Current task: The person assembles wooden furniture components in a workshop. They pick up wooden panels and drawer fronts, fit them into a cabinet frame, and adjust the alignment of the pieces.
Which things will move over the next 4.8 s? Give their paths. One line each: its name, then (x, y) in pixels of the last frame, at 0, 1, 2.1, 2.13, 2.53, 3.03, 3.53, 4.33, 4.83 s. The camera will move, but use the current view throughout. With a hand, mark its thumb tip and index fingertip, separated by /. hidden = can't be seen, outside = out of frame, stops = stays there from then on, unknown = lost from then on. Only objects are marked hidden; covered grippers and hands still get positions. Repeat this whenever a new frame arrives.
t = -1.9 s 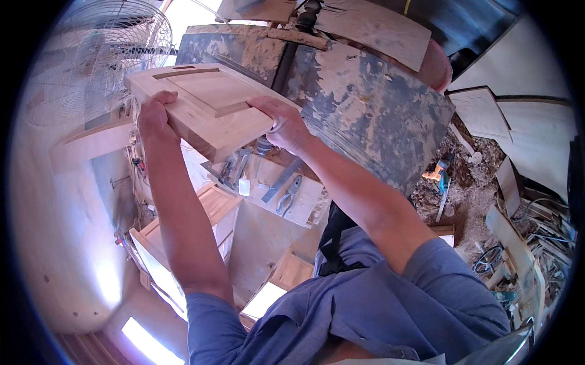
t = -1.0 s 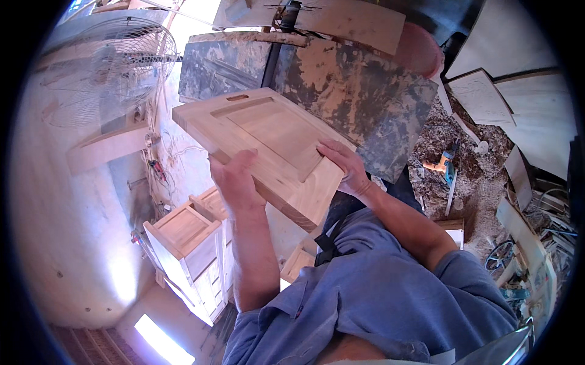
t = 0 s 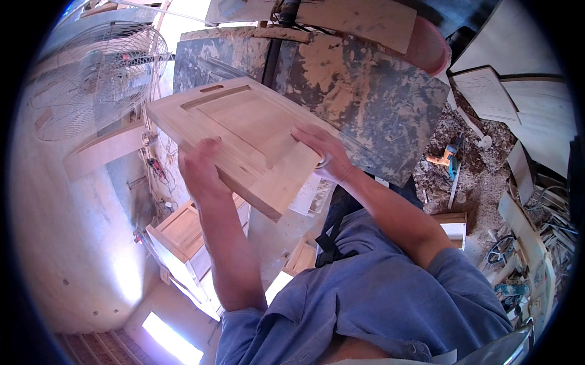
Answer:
wooden cabinet door with slot handle: (242, 130) (198, 100) (190, 90) (189, 91) (187, 90) (186, 85) (195, 143) (271, 289) (266, 287)
left hand: (212, 141)/(204, 131) (159, 104)/(158, 100) (148, 95)/(148, 91) (147, 95)/(147, 91) (147, 93)/(147, 90) (146, 88)/(147, 85) (172, 200)/(176, 182) (297, 277)/(296, 263) (295, 272)/(294, 265)
right hand: (299, 160)/(294, 133) (246, 123)/(234, 99) (231, 112)/(220, 90) (230, 113)/(219, 91) (229, 109)/(216, 89) (225, 106)/(215, 86) (267, 128)/(277, 99) (272, 319)/(253, 308) (250, 311)/(244, 304)

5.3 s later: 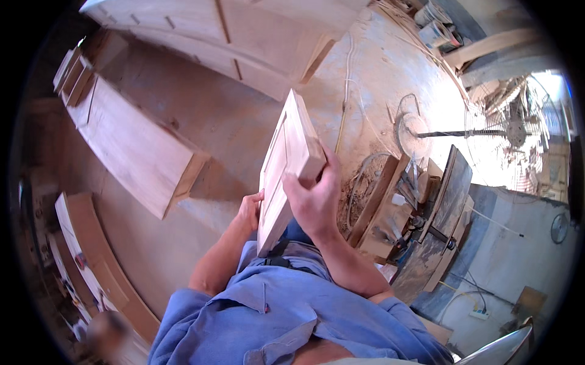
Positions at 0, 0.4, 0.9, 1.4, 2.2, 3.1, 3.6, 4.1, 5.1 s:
wooden cabinet door with slot handle: (283, 166) (353, 116) (425, 94) (423, 59) outside outside outside outside outside
left hand: (264, 189)/(277, 194) (298, 128)/(305, 133) (406, 67)/(406, 64) (436, 39)/(430, 31) outside outside outside/(356, 2) (342, 0)/(347, 8) outside/(338, 2)
right hand: (291, 172)/(318, 142) (405, 153)/(421, 135) (447, 156)/(443, 148) (418, 104)/(412, 105) outside outside outside outside outside

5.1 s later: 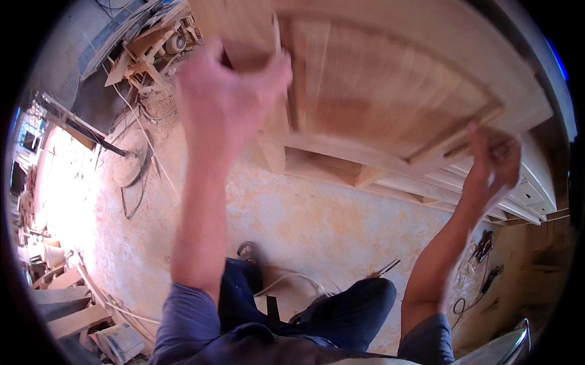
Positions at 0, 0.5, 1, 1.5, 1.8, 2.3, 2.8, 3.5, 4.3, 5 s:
wooden cabinet door with slot handle: (379, 87) (374, 58) (375, 56) (373, 60) (363, 55) (369, 54) (375, 54) (389, 56) (401, 58) (343, 37)
left hand: (280, 58)/(259, 49) (272, 14)/(238, 13) (284, 70)/(235, 44) (285, 70)/(240, 46) (279, 67)/(238, 48) (280, 69)/(241, 49) (287, 79)/(244, 56) (293, 106)/(260, 100) (302, 74)/(245, 50) (261, 60)/(199, 32)
right hand: (474, 120)/(489, 136) (473, 77)/(492, 96) (443, 95)/(492, 99) (443, 98)/(492, 98) (430, 97)/(483, 97) (411, 118)/(464, 119) (420, 118)/(468, 117) (434, 117)/(477, 118) (432, 123)/(469, 124) (396, 145)/(429, 137)

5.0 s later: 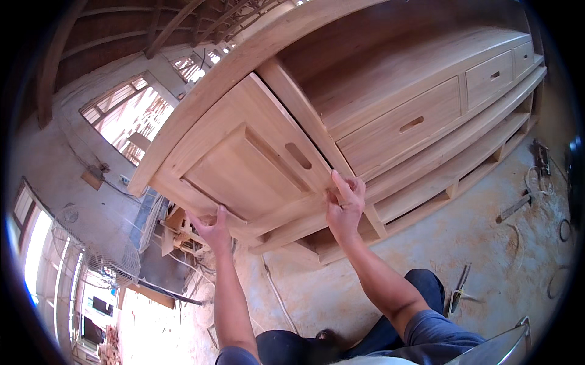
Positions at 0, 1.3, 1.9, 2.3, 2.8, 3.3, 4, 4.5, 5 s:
wooden cabinet door with slot handle: (239, 169) (252, 175) (332, 247) (196, 322) (135, 298) (144, 243) (173, 183) (184, 158) (187, 135)
left hand: (222, 207)/(189, 207) (225, 208)/(196, 213) (218, 257)/(226, 245) (143, 318)/(158, 313) (107, 283)/(117, 276) (118, 235)/(125, 229) (132, 184)/(148, 184) (166, 176)/(169, 180) (185, 156)/(191, 156)
right hand: (331, 192)/(334, 169) (342, 203)/(350, 191) (438, 282)/(442, 275) (266, 329)/(274, 335) (167, 306)/(175, 331) (172, 258)/(173, 275) (185, 210)/(196, 223) (190, 151)/(199, 152) (186, 110)/(193, 113)

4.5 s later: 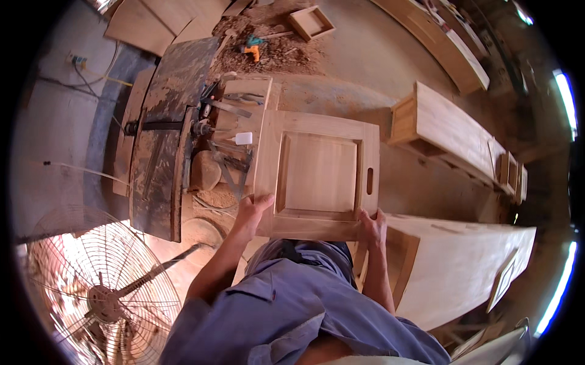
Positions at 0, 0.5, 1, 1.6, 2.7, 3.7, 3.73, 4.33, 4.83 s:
wooden cabinet door with slot handle: (318, 175) (299, 69) (228, 37) (162, 66) (152, 78) (141, 104) (140, 107) (134, 127) (129, 145)
left hand: (270, 196)/(271, 197) (279, 115)/(287, 118) (268, 60)/(258, 73) (212, 30)/(193, 52) (179, 46)/(167, 61) (164, 76)/(153, 90) (163, 77)/(152, 93) (156, 97)/(143, 114) (148, 114)/(139, 133)
right hand: (359, 210)/(365, 212) (362, 60)/(347, 53) outside (172, 24)/(153, 37) (157, 36)/(133, 54) (135, 67)/(112, 88) (134, 69)/(111, 90) (124, 92)/(103, 115) (117, 112)/(97, 136)

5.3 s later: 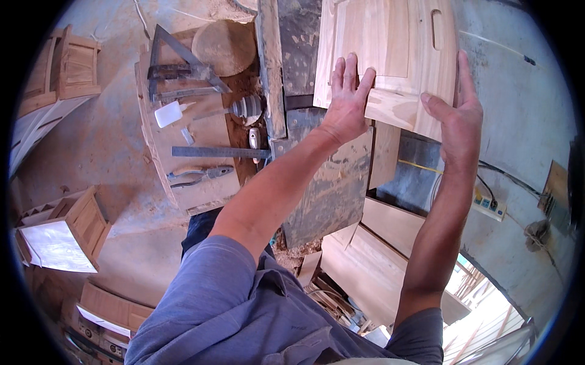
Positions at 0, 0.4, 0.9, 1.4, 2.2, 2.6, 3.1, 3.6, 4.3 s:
wooden cabinet door with slot handle: (379, 42) (383, 54) (363, 193) (355, 200) (360, 184) (364, 174) (371, 153) (377, 119) (383, 89)
left hand: (363, 107)/(369, 70) (360, 122)/(374, 83) (336, 235)/(346, 217) (330, 237)/(341, 224) (333, 229)/(344, 213) (345, 224)/(347, 205) (349, 204)/(352, 184) (345, 183)/(362, 155) (353, 155)/(371, 119)
right hand: (428, 96)/(457, 56) (430, 117)/(467, 76) (375, 270)/(415, 240) (368, 269)/(404, 240) (373, 258)/(412, 228) (378, 250)/(419, 219) (389, 231)/(431, 194) (404, 202)/(444, 158) (420, 160)/(456, 116)

